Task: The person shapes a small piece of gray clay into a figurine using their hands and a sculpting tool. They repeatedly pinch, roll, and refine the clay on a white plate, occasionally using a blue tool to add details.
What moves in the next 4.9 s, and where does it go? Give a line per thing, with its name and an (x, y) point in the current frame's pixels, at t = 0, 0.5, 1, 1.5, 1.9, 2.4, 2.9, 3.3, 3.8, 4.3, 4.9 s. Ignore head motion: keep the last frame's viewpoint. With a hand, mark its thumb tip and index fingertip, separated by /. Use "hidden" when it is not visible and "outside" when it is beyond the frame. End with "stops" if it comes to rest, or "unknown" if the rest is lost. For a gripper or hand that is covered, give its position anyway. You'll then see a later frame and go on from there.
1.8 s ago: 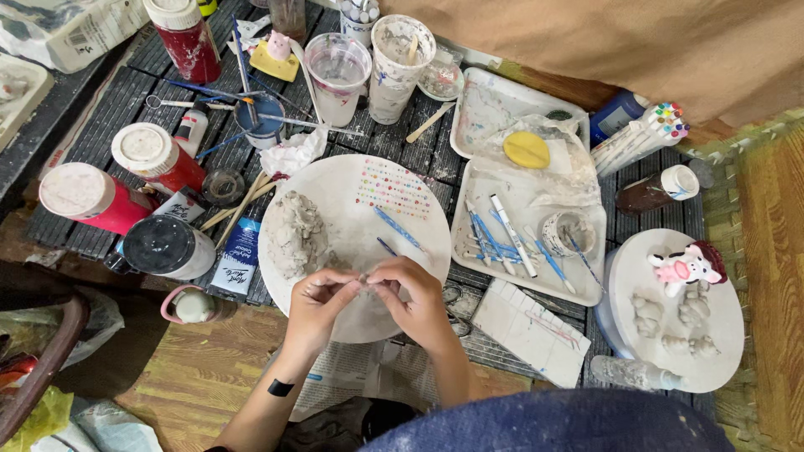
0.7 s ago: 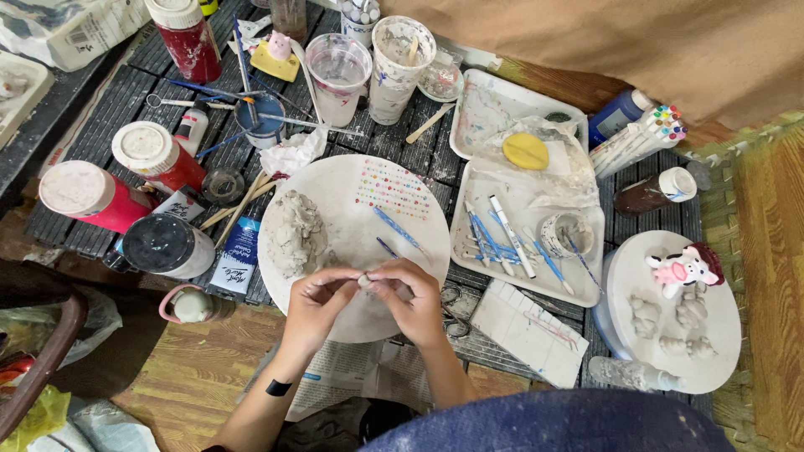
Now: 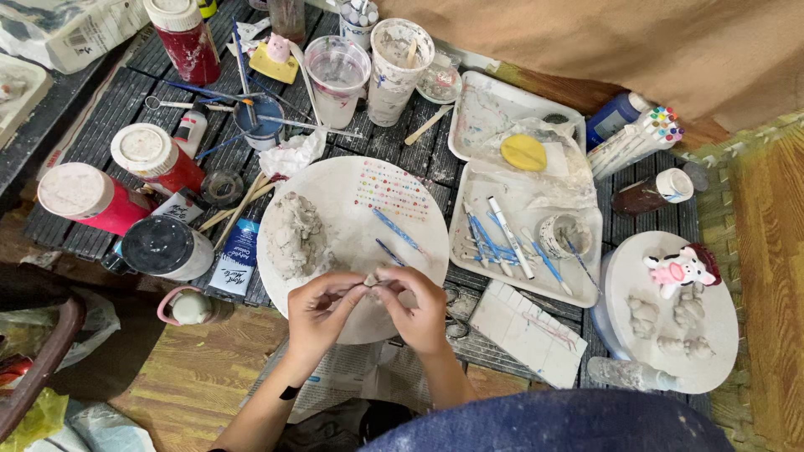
small gray clay piece: (371, 280) (379, 288) (381, 288) (391, 292) (390, 296) (380, 298) (390, 292) (396, 281) (386, 274) stops
left hand: (362, 290)/(363, 278) (375, 301)/(370, 282) (371, 299)/(369, 284) (381, 306)/(383, 293) (379, 305)/(378, 263) (371, 288)/(380, 272) (386, 301)/(387, 280) (376, 295)/(365, 243) (363, 298)/(361, 253) (365, 298)/(364, 251) (372, 294)/(364, 253)
right hand: (378, 286)/(382, 268) (390, 293)/(390, 284) (389, 296)/(390, 282) (395, 295)/(395, 285) (398, 302)/(396, 292) (391, 303)/(390, 290) (394, 302)/(396, 285) (398, 292)/(403, 271) (390, 282)/(390, 266) stops

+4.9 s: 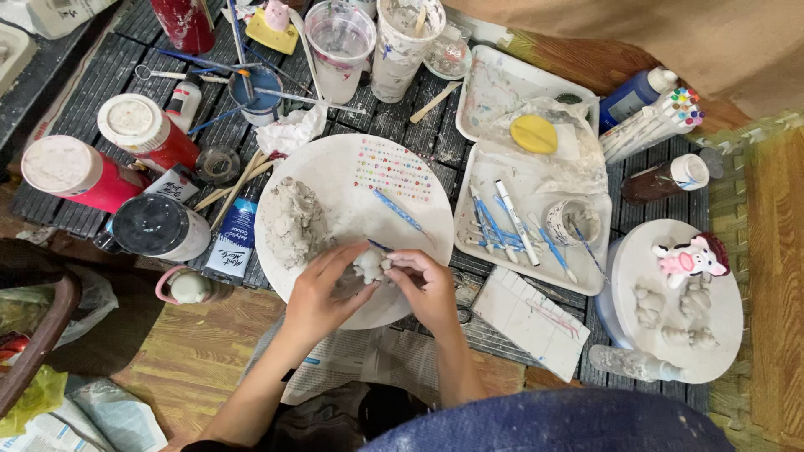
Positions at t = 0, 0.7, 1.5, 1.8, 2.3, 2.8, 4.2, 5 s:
small gray clay piece: (386, 265) (384, 281) stops
left hand: (373, 287)/(364, 245) (375, 292)/(381, 269) (379, 292)/(370, 265) (375, 288)/(360, 253) (369, 288)/(352, 250) (374, 291)/(359, 251) (379, 294)/(378, 270) (374, 291)/(370, 282)
right hand: (391, 271)/(393, 256) (392, 292)/(391, 274) (390, 279)/(390, 269) (388, 282)/(389, 271) stops

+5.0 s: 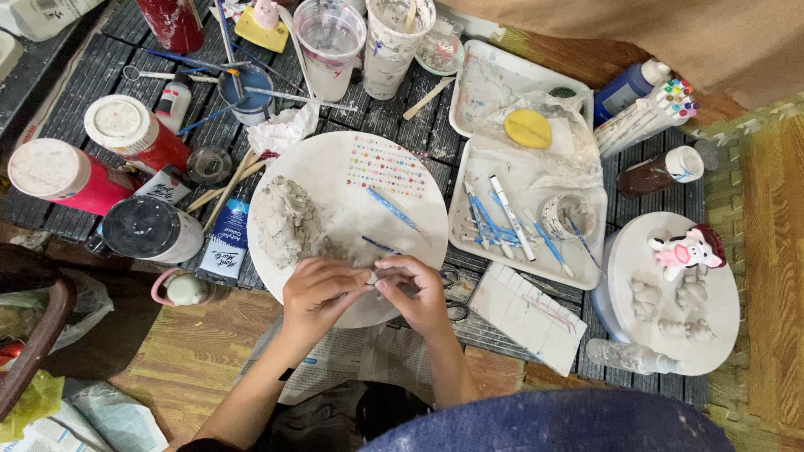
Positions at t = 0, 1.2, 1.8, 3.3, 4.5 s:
gray clay figurine: (362, 259) (362, 259) (362, 259) (373, 270) (345, 255)
left hand: (368, 289)/(364, 280) (370, 290)/(368, 276) (369, 289)/(369, 274) (379, 293)/(368, 247) (339, 270)/(344, 229)
right hand: (380, 282)/(380, 270) (377, 282)/(379, 276) (383, 281)/(381, 275) (391, 274)/(395, 252) (383, 278)/(387, 266)

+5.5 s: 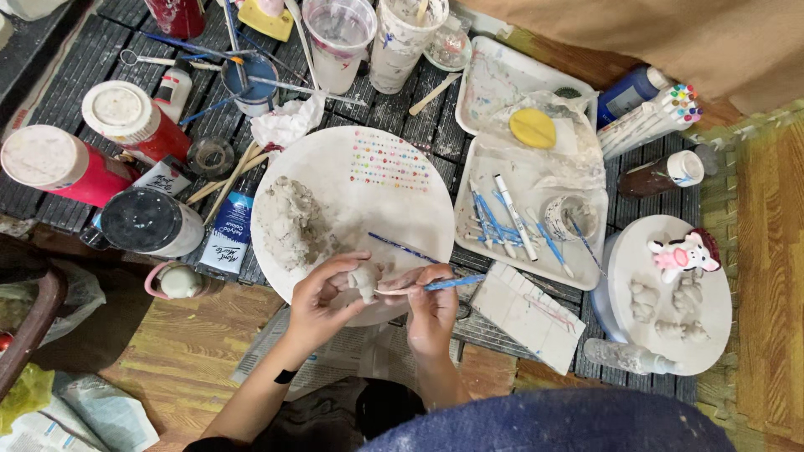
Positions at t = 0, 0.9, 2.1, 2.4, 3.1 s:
light blue sculpting tool: (438, 285) (436, 281) (453, 183) (428, 182) (428, 182)
thin dark blue paintbrush: (404, 247) (404, 247) (404, 247) (427, 251) hidden
left hand: (371, 300)/(360, 261) (374, 299)/(364, 259) (366, 296)/(353, 253) (364, 292)/(346, 245) (374, 303)/(359, 253)
right hand: (415, 284)/(419, 280) (413, 281)/(419, 277) (423, 213)/(435, 190) (423, 265)/(429, 250) (348, 15)/(364, 25)

